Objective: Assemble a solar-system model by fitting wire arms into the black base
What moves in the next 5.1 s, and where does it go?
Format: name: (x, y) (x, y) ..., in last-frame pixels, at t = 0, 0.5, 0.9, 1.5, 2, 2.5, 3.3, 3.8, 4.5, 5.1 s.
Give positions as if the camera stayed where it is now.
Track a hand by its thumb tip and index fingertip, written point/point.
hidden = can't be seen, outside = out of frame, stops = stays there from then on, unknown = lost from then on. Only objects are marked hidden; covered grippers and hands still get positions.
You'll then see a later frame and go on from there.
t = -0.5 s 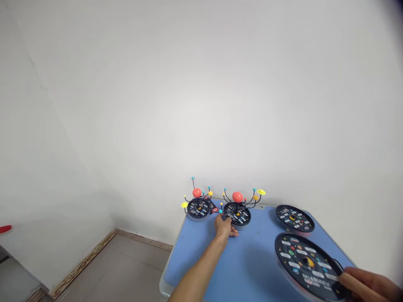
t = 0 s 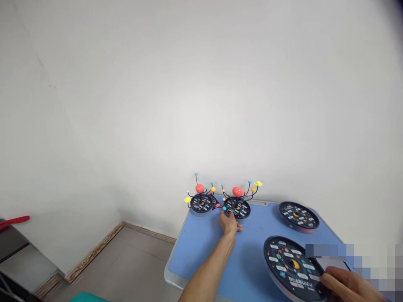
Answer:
round black printed base: hidden (271, 262) (257, 253) (249, 254) (262, 238) (213, 249) (213, 259) (212, 242) (266, 259) (265, 257)
clear round tub of model parts: hidden (271, 272) (257, 262) (250, 265) (252, 259) (254, 258) (255, 259) (251, 266) (218, 257) (215, 254)
left hand: (230, 212)/(229, 211) (231, 210)/(229, 209) (235, 222)/(230, 221) (255, 285)/(232, 231) (254, 286)/(231, 231) (194, 272)/(191, 257) (257, 294)/(265, 275) (248, 293)/(259, 284) (210, 279)/(217, 271) (205, 276)/(213, 266)

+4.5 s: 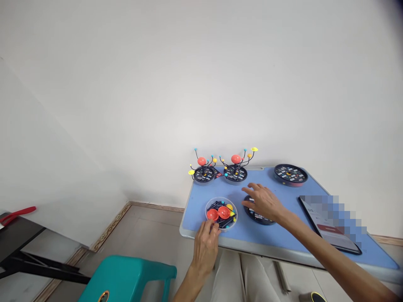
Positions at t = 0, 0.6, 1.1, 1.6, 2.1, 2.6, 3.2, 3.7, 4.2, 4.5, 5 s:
straight black center post: hidden hidden hidden hidden (250, 221) hidden hidden (238, 213) (257, 224) (261, 217) (275, 193)
left hand: (216, 228)/(221, 222) (212, 227)/(218, 219) (211, 229)/(215, 220) (210, 228)/(215, 219) (229, 234)/(231, 226) (208, 219)/(211, 214) (205, 219)/(209, 215) (232, 221)/(229, 208) (250, 230)/(253, 232) (260, 225)/(262, 231) (263, 219)/(257, 209)
right hand: (242, 203)/(240, 194) (227, 206)/(224, 210) (224, 216)/(224, 223) (223, 208)/(225, 212) (246, 210)/(251, 216) (222, 209)/(220, 213) (226, 212)/(225, 216) (238, 210)/(234, 207) (256, 221)/(255, 222) (268, 216)/(261, 212) (266, 195)/(266, 198)

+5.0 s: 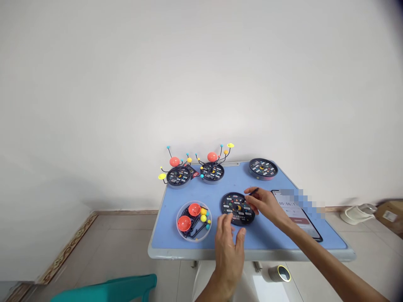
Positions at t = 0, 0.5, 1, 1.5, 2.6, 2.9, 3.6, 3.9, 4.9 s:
straight black center post: (252, 194) (240, 202) stops
short black connector arm with ring: hidden hidden hidden hidden hidden hidden (203, 207) (214, 210) (226, 218)
left hand: (241, 226)/(234, 214) (237, 221)/(225, 203) (238, 221)/(226, 202) (237, 219)/(226, 203) (182, 233)/(181, 221) (185, 232)/(185, 223) (180, 224)/(189, 220) (179, 210)/(184, 212) (189, 210)/(193, 210)
right hand: (243, 197)/(243, 199) (240, 205)/(237, 207) (239, 205)/(240, 211) (241, 209)/(236, 207) (203, 213)/(198, 216) (204, 211)/(200, 212) (201, 204)/(204, 210) (210, 204)/(214, 212) (223, 214)/(226, 222)

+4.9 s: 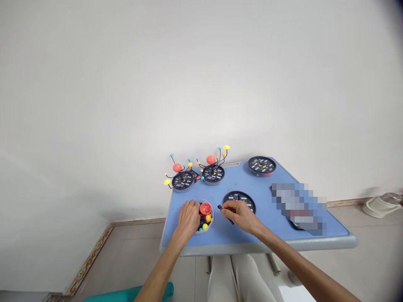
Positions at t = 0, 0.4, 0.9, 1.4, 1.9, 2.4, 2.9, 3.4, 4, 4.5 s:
short black connector arm with ring: (226, 214) (225, 214) (225, 210) (233, 233) (218, 228) (212, 236) (198, 219) (204, 221) (210, 235) (213, 234)
curved black wire arm: hidden (200, 207) (201, 204) (221, 233) (216, 227) (221, 212) (228, 217) (244, 219) (247, 211) (246, 215)
left hand: (194, 211)/(198, 211) (196, 210)/(199, 208) (196, 206)/(198, 206) (222, 235)/(223, 230) (214, 221)/(217, 221) (212, 219)/(213, 221) (190, 216)/(191, 216) (201, 231)/(200, 220) (201, 243)/(200, 234) (203, 241)/(202, 232)
right hand: (222, 211)/(227, 218) (222, 211)/(226, 218) (220, 204)/(221, 209) (229, 226)/(227, 228) (222, 225)/(217, 233) (215, 217)/(213, 223) (222, 212)/(224, 214) (244, 221)/(231, 211) (238, 217)/(234, 218) (238, 219)/(235, 222)

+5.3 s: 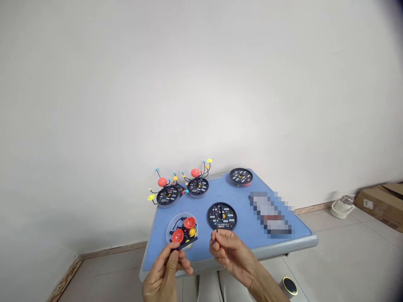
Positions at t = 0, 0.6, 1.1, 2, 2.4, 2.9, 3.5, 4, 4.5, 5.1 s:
short black connector arm with ring: (187, 243) (209, 248) (210, 237) (201, 245) (199, 245) (199, 246) (201, 248) (192, 247) (192, 251) (197, 255)
curved black wire arm: (217, 232) (216, 264) (216, 240) (232, 228) (230, 229) (229, 228) (231, 228) (222, 233) (224, 237) (225, 236)
left hand: (178, 248)/(177, 243) (201, 240)/(207, 243) (203, 237)/(208, 237) (191, 250)/(191, 244) (190, 250)/(189, 244) (190, 250)/(190, 244) (192, 251)/(193, 244) (186, 250)/(188, 248) (181, 255)/(184, 249) (186, 260)/(189, 254)
right hand: (215, 234)/(213, 238) (216, 258)/(211, 265) (213, 242)/(208, 246) (227, 224)/(227, 234) (225, 224)/(225, 234) (224, 224)/(225, 235) (227, 225)/(226, 235) (215, 233)/(218, 238) (219, 235)/(222, 247) (221, 235)/(224, 247)

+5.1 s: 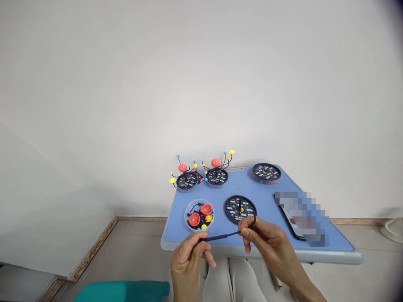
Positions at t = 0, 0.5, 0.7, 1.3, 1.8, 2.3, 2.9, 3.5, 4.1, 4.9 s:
short black connector arm with ring: (215, 238) (218, 238) (226, 233) (241, 211) (245, 195) (244, 196) (244, 198) (244, 200) stops
curved black wire arm: (246, 228) (248, 232) (254, 225) (266, 203) (262, 186) (261, 186) (257, 185) (256, 191) stops
left hand: (203, 240)/(206, 236) (209, 239)/(211, 233) (219, 235)/(220, 228) (237, 211)/(239, 210) (241, 199)/(244, 195) (240, 200)/(244, 198) (240, 203)/(244, 203) (236, 213)/(236, 201) (174, 224)/(178, 224) (171, 225)/(176, 227)
right hand: (242, 226)/(244, 238) (241, 227)/(241, 236) (247, 225)/(245, 228) (254, 204)/(252, 206) (252, 186)/(252, 194) (248, 187)/(251, 198) (250, 201)/(240, 204) (250, 204)/(241, 203) (204, 211)/(202, 217) (197, 204)/(196, 210)

